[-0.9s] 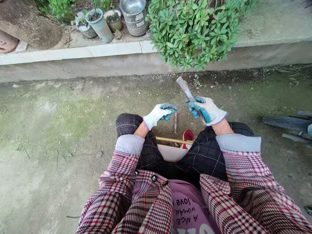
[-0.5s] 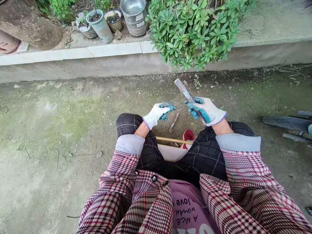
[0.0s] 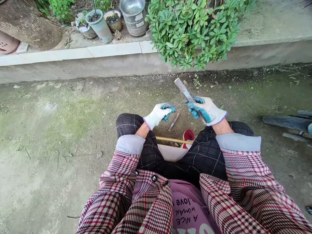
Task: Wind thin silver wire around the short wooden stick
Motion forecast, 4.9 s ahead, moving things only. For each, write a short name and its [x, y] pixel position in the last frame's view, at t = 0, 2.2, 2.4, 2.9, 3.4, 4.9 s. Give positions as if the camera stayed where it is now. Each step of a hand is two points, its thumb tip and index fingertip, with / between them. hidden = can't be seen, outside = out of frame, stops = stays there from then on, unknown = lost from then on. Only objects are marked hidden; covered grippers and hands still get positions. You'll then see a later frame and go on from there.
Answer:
short wooden stick: [191, 100] [183, 121] [185, 116] [187, 108] [184, 123] [187, 115]
wooden stick spool of wire: [174, 122] [172, 126] [175, 125] [176, 125] [176, 130] [179, 130]
thin silver wire: [181, 103] [177, 121] [178, 115] [179, 105] [178, 123] [180, 115]
left hand: [173, 110]/[174, 110] [172, 119]/[174, 120] [171, 117]/[174, 118] [174, 119]/[177, 120] stops
right hand: [184, 105]/[186, 103] [184, 126]/[184, 125] [187, 121]/[187, 120] [180, 112]/[187, 110] [186, 124]/[187, 123] unknown

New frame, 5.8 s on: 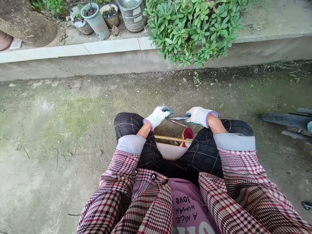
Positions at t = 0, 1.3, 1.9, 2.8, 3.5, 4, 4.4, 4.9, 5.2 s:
short wooden stick: [184, 118] [184, 120] [183, 108] [185, 118] [186, 103] [183, 121] [183, 110] [180, 122] [184, 119]
wooden stick spool of wire: [178, 124] [175, 128] [175, 126] [172, 128] [169, 128] [168, 130] [168, 132] [168, 127] [169, 124]
thin silver wire: [177, 118] [177, 121] [176, 106] [178, 118] [178, 99] [177, 122] [177, 108] [174, 123] [177, 120]
left hand: [170, 114]/[173, 113] [171, 118]/[175, 118] [172, 116]/[176, 115] [170, 119]/[175, 119] [174, 118]/[176, 118] [171, 118]/[172, 117] [172, 118]/[177, 115] [170, 116]/[172, 116] [170, 116]/[172, 116]
right hand: [187, 122]/[188, 122] [182, 119]/[184, 116] [182, 113]/[184, 111] [182, 118]/[184, 118] [184, 107]/[186, 106] [181, 122]/[183, 122] [182, 113]/[185, 114] [182, 127]/[184, 126] [178, 120]/[184, 121]

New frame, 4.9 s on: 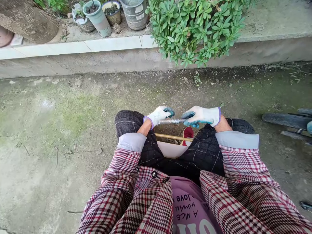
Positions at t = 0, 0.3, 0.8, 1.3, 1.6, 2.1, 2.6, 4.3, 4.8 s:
short wooden stick: [181, 121] [185, 118] [185, 105] [182, 119] [185, 119] [185, 111] [186, 102] [186, 109] [184, 110]
wooden stick spool of wire: [169, 125] [169, 123] [169, 127] [168, 123] [168, 126] [169, 124] [171, 126] [164, 132] [162, 133]
thin silver wire: [175, 122] [178, 118] [178, 103] [175, 119] [178, 120] [178, 111] [180, 99] [179, 106] [176, 109]
left hand: [171, 114]/[173, 114] [171, 115]/[173, 115] [173, 115]/[176, 115] [170, 113]/[173, 112] [170, 116]/[171, 119] [172, 110]/[174, 107] [176, 113]/[176, 111] [173, 115]/[176, 108] [173, 112]/[171, 111]
right hand: [183, 125]/[185, 124] [179, 119]/[185, 120] [183, 110]/[184, 110] [183, 123]/[184, 122] [186, 122]/[187, 122] [183, 116]/[184, 115] [182, 107]/[186, 107] [184, 114]/[185, 112] [183, 115]/[185, 114]

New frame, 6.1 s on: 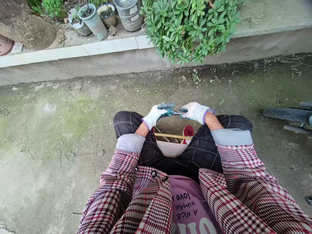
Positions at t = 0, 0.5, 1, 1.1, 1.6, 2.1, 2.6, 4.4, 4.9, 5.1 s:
short wooden stick: [182, 112] [187, 99] [184, 114] [185, 109] [182, 114] [183, 108] [184, 103] [184, 119] [182, 104] [179, 107]
wooden stick spool of wire: [162, 134] [162, 134] [161, 134] [162, 134] [161, 134] [162, 134] [161, 134] [165, 128] [165, 125] [165, 124]
thin silver wire: [175, 112] [179, 96] [177, 114] [177, 108] [175, 113] [177, 116] [177, 100] [177, 120] [175, 101] [172, 104]
left hand: [172, 113]/[173, 107] [173, 111]/[172, 110] [171, 115]/[172, 114] [173, 115]/[174, 114] [172, 114]/[173, 113] [172, 115]/[173, 114] [172, 111]/[172, 111] [170, 117]/[172, 118] [175, 108]/[173, 106] [171, 104]/[168, 103]
right hand: [182, 116]/[183, 116] [183, 104]/[186, 104] unknown

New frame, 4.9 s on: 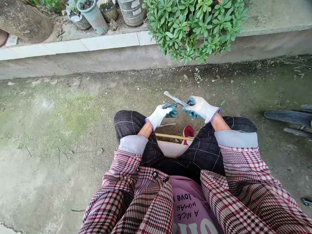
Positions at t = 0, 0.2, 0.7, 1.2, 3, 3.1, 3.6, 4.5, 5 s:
short wooden stick: [184, 104] [181, 107] [179, 102] [169, 106] [164, 105] [156, 95] [157, 110] [150, 94] [154, 115]
wooden stick spool of wire: [166, 125] [166, 125] [169, 126] [171, 126] [180, 126] [181, 127] [180, 125] [182, 126] [184, 125]
thin silver wire: [176, 101] [174, 103] [173, 97] [167, 101] [172, 100] [162, 87] [166, 109] [165, 99] [164, 114]
left hand: [176, 108]/[175, 106] [172, 104]/[169, 103] [171, 103]/[169, 100] [176, 106]/[174, 106] [168, 114]/[168, 114] [165, 102]/[165, 103] [155, 111]/[154, 112] [158, 98]/[159, 99] [157, 117]/[156, 116]
right hand: [181, 111]/[184, 107] [180, 113]/[182, 111] [177, 108]/[182, 107] [174, 113]/[172, 112] [181, 109]/[179, 111] [180, 109]/[178, 111] [179, 111]/[178, 114] [179, 111]/[179, 114] [181, 109]/[181, 113]

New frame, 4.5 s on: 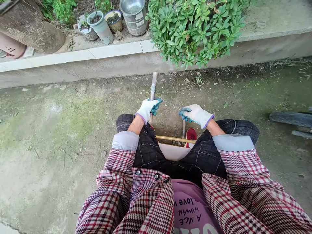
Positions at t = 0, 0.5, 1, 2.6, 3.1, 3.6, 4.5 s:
short wooden stick: [152, 98] [157, 118] [172, 113] hidden hidden [166, 108] [175, 118]
thin silver wire: [167, 102] [167, 117] [179, 108] [170, 103] [181, 128] [172, 101] [183, 115]
left hand: [161, 101]/[161, 102] [160, 120]/[158, 119] [173, 122]/[174, 121] unknown
right hand: [181, 114]/[181, 117] [183, 112]/[183, 115] [185, 111]/[184, 113] [180, 120]/[177, 120] [181, 118]/[180, 120] [180, 116]/[179, 118] [185, 113]/[185, 115]

